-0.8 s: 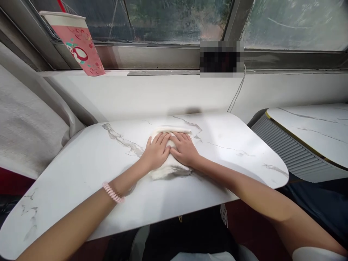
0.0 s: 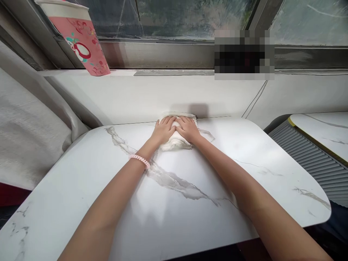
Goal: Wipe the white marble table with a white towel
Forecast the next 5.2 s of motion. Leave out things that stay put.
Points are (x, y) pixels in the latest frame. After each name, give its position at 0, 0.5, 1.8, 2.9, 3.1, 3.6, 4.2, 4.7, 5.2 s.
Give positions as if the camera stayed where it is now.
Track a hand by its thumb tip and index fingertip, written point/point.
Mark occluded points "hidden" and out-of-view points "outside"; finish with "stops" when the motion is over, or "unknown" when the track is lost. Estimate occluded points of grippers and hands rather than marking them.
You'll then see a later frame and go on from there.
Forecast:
white folded towel: (176, 133) (166, 164) (147, 141) (116, 208) (109, 221) (103, 186) (122, 141) (123, 136) (103, 164)
left hand: (174, 126)/(176, 119) (164, 159)/(168, 145) (143, 136)/(149, 128) (110, 200)/(120, 176) (101, 213)/(113, 186) (99, 179)/(109, 162) (120, 134)/(127, 126) (119, 129)/(125, 123) (100, 157)/(108, 145)
right hand: (177, 127)/(173, 121) (168, 160)/(165, 148) (144, 137)/(143, 131) (110, 207)/(112, 185) (99, 225)/(103, 197) (96, 185)/(102, 168) (118, 135)/(120, 129) (119, 131)/(120, 126) (99, 160)/(103, 149)

